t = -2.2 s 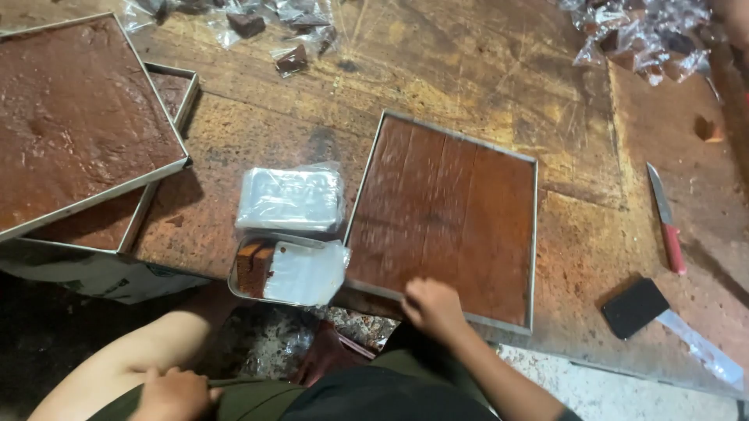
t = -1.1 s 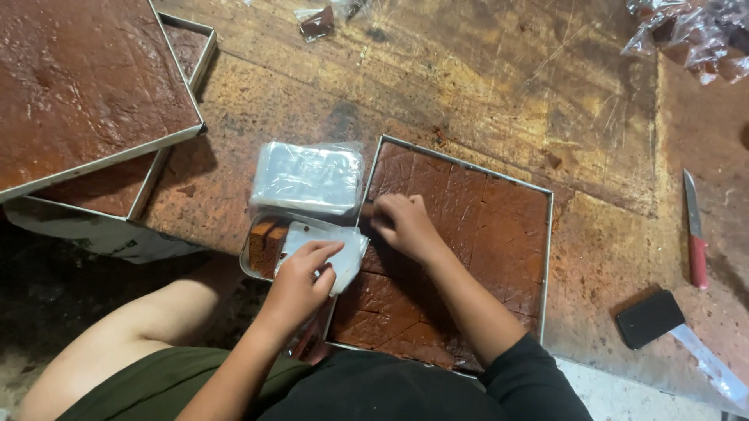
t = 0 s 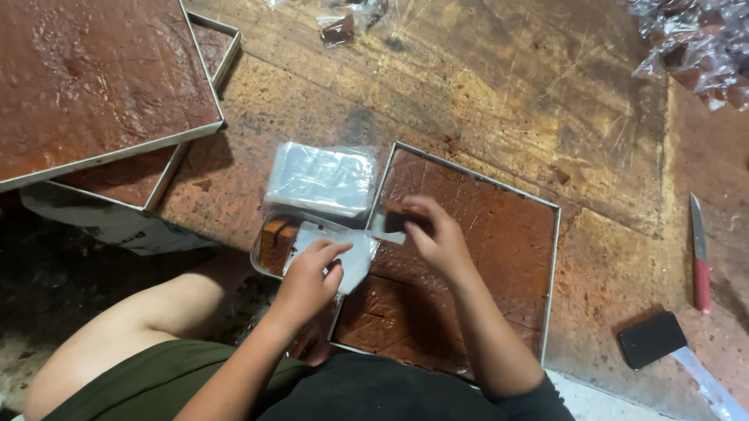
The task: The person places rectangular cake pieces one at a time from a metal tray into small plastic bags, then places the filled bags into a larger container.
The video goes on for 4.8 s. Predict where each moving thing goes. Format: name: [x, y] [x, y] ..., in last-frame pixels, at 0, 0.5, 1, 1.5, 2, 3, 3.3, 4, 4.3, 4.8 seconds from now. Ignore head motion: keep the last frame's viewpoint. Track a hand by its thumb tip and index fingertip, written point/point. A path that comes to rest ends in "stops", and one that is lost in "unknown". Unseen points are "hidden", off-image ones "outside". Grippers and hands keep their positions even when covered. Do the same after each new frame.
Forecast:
brown cake piece: [400, 220] [371, 233] hidden hidden hidden hidden hidden hidden hidden hidden
clear plastic bag: [344, 254] [381, 232] hidden hidden hidden hidden hidden hidden hidden hidden
brown cake piece: hidden hidden [384, 245] [364, 248] [358, 72] hidden hidden hidden hidden hidden
clear plastic bag: hidden [320, 254] [342, 253] [340, 245] [360, 90] hidden hidden hidden hidden hidden
clear plastic bag: hidden hidden hidden hidden [339, 249] [426, 254] hidden hidden hidden hidden
brown cake piece: hidden hidden hidden hidden hidden hidden [382, 279] [387, 258] hidden hidden
clear plastic bag: hidden hidden hidden hidden hidden [336, 249] [350, 257] [385, 255] hidden hidden
brown cake piece: hidden hidden hidden hidden hidden hidden hidden hidden [375, 298] [409, 257]
left hand: [339, 263]/[351, 249] [395, 266]/[404, 237] [358, 273]/[349, 264] [348, 268]/[368, 230] [341, 280]/[353, 269] [365, 275]/[370, 253] [341, 271]/[346, 265] [397, 296]/[419, 282] [349, 279]/[348, 274] [345, 268]/[363, 250]
right hand: [408, 233]/[405, 204] [392, 276]/[385, 259] [381, 239]/[384, 216] [388, 282]/[371, 253] [455, 230]/[444, 184] [438, 261]/[415, 249] [370, 284]/[379, 261] [410, 281]/[391, 256] [413, 250]/[398, 241] [411, 249]/[415, 231]

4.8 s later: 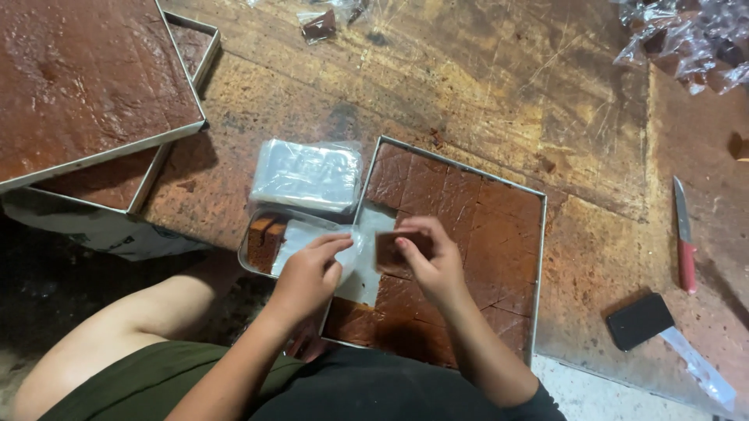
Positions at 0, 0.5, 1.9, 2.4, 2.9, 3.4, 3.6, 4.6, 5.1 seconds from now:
brown cake piece: [396, 249] [414, 291] hidden hidden hidden hidden hidden hidden hidden
clear plastic bag: [330, 249] [408, 290] hidden hidden hidden hidden hidden hidden hidden
brown cake piece: hidden hidden hidden [403, 268] [389, 273] [351, 229] [393, 288] hidden hidden
clear plastic bag: hidden hidden hidden [329, 247] [330, 244] [358, 233] [391, 285] hidden hidden
brown cake piece: hidden hidden hidden hidden hidden hidden [396, 161] [386, 171] [368, 225]
left hand: [334, 263]/[351, 245] [364, 276]/[379, 260] [362, 268]/[376, 238] [330, 280]/[332, 279] [335, 271]/[353, 235] [381, 269]/[394, 242] [377, 301]/[405, 276] [318, 283]/[331, 277] [335, 266]/[347, 229]
right hand: [398, 241]/[401, 223] [426, 278]/[402, 269] [394, 295]/[366, 269] [440, 255]/[423, 217] [402, 295]/[389, 276] [381, 284]/[381, 290] [398, 309]/[409, 317] [379, 171]/[385, 180] [391, 254]/[366, 230]

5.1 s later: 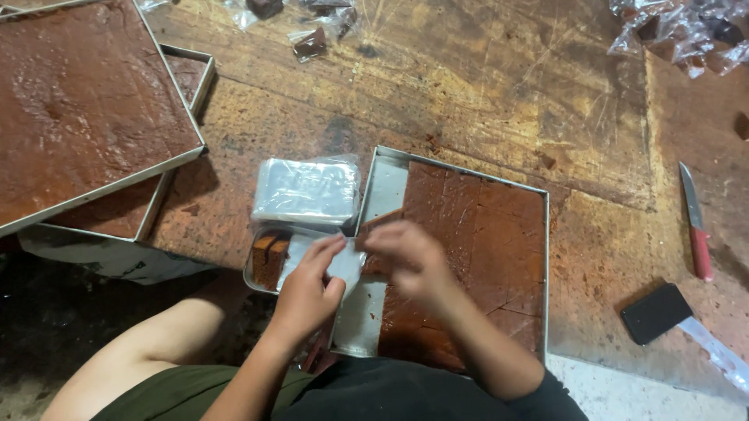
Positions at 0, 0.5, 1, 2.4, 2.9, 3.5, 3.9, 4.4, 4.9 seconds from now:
brown cake piece: [366, 240] [411, 143] hidden hidden hidden hidden hidden hidden hidden
clear plastic bag: [331, 257] [411, 140] hidden hidden hidden hidden hidden hidden hidden
brown cake piece: hidden hidden hidden hidden [415, 225] [358, 257] [372, 233] hidden hidden
clear plastic bag: hidden hidden hidden [324, 264] [327, 265] [338, 255] [376, 252] hidden hidden
brown cake piece: hidden hidden hidden hidden hidden [446, 255] [446, 255] [430, 246] [374, 258]
clear plastic bag: hidden hidden hidden hidden hidden hidden [324, 271] [329, 266] [349, 256]
left hand: [337, 282]/[347, 244] [342, 291]/[348, 269] [328, 288]/[338, 264] [324, 287]/[326, 289] [317, 281]/[322, 290] [343, 287]/[353, 236] [369, 319]/[399, 301] [335, 283]/[333, 292] [363, 289]/[370, 244]
right hand: [392, 266]/[365, 244] [425, 223]/[415, 183] [401, 225]/[414, 185] [399, 198]/[400, 186] [400, 230]/[404, 201] [379, 290]/[357, 236] [385, 266]/[377, 232] [423, 254]/[432, 216] [382, 267]/[371, 253]

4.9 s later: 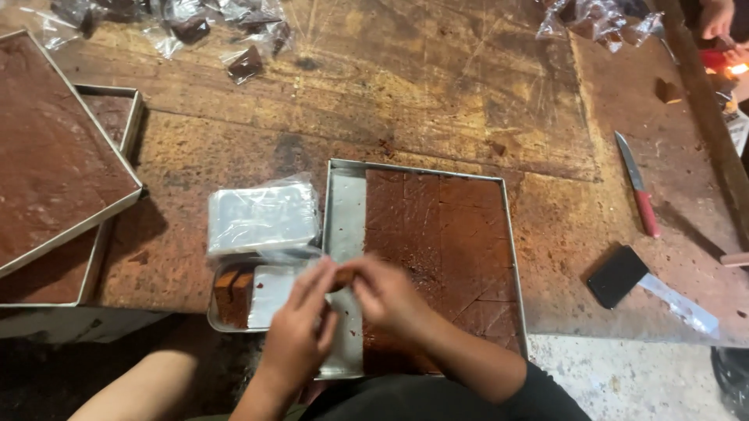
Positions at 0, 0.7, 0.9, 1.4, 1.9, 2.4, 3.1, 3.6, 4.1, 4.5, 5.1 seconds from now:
brown cake piece: hidden hidden hidden [393, 208] [407, 201] [374, 245] hidden hidden hidden hidden hidden
brown cake piece: hidden hidden hidden hidden hidden hidden [398, 250] [316, 284] [367, 254] hidden hidden
clear plastic bag: hidden hidden hidden hidden hidden hidden [297, 294] [300, 284] [367, 252] hidden hidden
brown cake piece: hidden hidden hidden hidden hidden hidden hidden [420, 286] [416, 280] [415, 277] [362, 284]
left hand: [335, 310]/[335, 263] [309, 317]/[313, 308] [322, 308]/[312, 299] [294, 308]/[295, 294] [287, 311]/[299, 302] [308, 303]/[321, 269] [316, 313]/[314, 306] [308, 303]/[314, 251] [318, 318]/[305, 280] [303, 318]/[307, 313] [324, 312]/[334, 270]
right hand: [351, 284]/[337, 272] [347, 189]/[340, 180] [333, 226]/[348, 208] [371, 243]/[371, 206] [400, 198]/[408, 180] [382, 245]/[376, 242] [396, 243]/[405, 188] [344, 303]/[318, 284] [417, 286]/[368, 264] [413, 269]/[430, 263] [378, 290]/[375, 263]

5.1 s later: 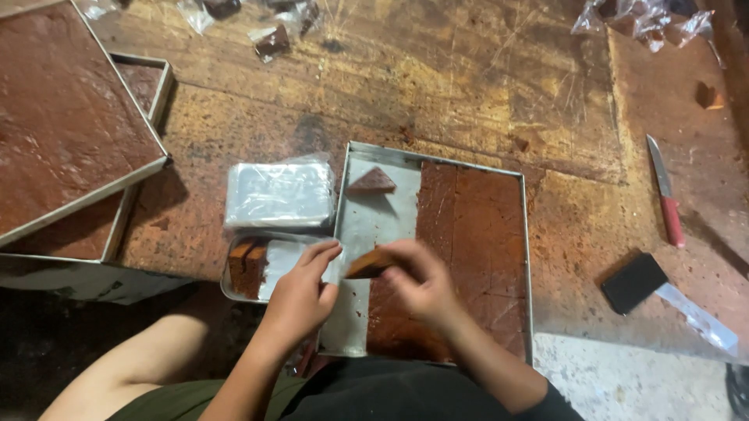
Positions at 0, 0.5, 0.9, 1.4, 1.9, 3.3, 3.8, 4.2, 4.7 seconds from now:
brown cake piece: [369, 264] [318, 101] hidden hidden hidden hidden hidden hidden hidden
clear plastic bag: [307, 267] [335, 113] hidden hidden hidden hidden hidden hidden hidden
triangular cake piece: [373, 181] [373, 181] [358, 191] [393, 275] hidden hidden hidden hidden hidden
clear plastic bag: hidden [302, 268] [302, 265] [387, 282] hidden hidden hidden hidden hidden
brown cake piece: hidden hidden hidden hidden hidden [409, 268] [348, 263] hidden hidden
clear plastic bag: hidden hidden hidden hidden hidden [308, 269] [328, 256] [394, 186] hidden
brown cake piece: hidden hidden hidden hidden hidden hidden hidden [377, 265] [386, 220]
left hand: [329, 288]/[343, 249] [318, 294]/[320, 280] [308, 288]/[319, 275] [382, 298]/[404, 273] [299, 280]/[274, 263] [323, 278]/[318, 276] [349, 282]/[356, 246] [317, 295]/[317, 272] [319, 284]/[326, 272]
right hand: [384, 272]/[383, 245] [398, 197]/[393, 157] [358, 197]/[359, 182] [410, 286]/[391, 271] [436, 289]/[458, 274] [419, 297]/[405, 254] [373, 294]/[343, 261] [424, 217]/[400, 199] [391, 233]/[395, 228]

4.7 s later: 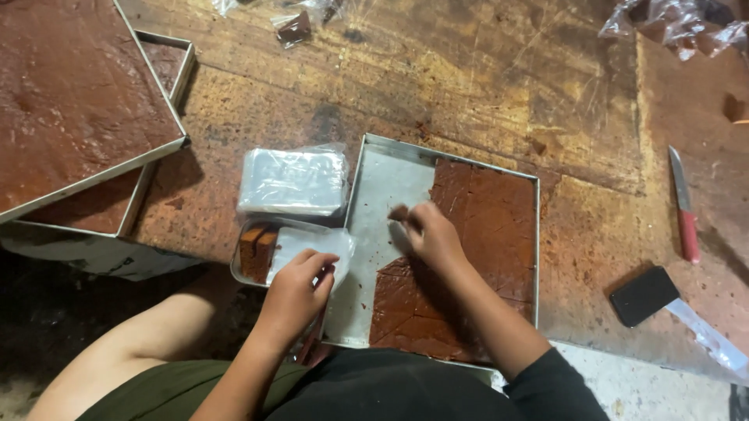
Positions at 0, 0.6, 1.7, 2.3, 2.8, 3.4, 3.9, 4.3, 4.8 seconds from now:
brown cake piece: [400, 214] [359, 245] hidden hidden hidden hidden hidden hidden hidden
clear plastic bag: [316, 255] [331, 237] hidden hidden hidden hidden hidden hidden hidden
brown cake piece: hidden hidden [368, 249] [295, 33] hidden hidden hidden hidden hidden
clear plastic bag: hidden hidden [328, 247] [295, 42] hidden hidden hidden hidden hidden
brown cake piece: hidden hidden [393, 288] [393, 288] [392, 244] [371, 240] hidden hidden hidden
clear plastic bag: hidden hidden hidden [314, 252] [318, 252] [370, 253] hidden hidden hidden
brown cake piece: hidden hidden hidden hidden hidden hidden [390, 301] [376, 253] hidden
left hand: [331, 273]/[339, 261] [349, 255]/[361, 224] [349, 269]/[356, 229] [327, 283]/[328, 274] [326, 273]/[342, 248] [400, 307]/[412, 281] [331, 273]/[327, 272] [335, 276]/[350, 239] [329, 280]/[336, 262]
right hand: [405, 228]/[409, 223] [376, 264]/[354, 256] [410, 276]/[382, 248] [446, 229]/[429, 210] [398, 259]/[393, 243] [373, 273]/[353, 236] [416, 297]/[364, 279] [402, 268]/[385, 246] [430, 234]/[412, 203]

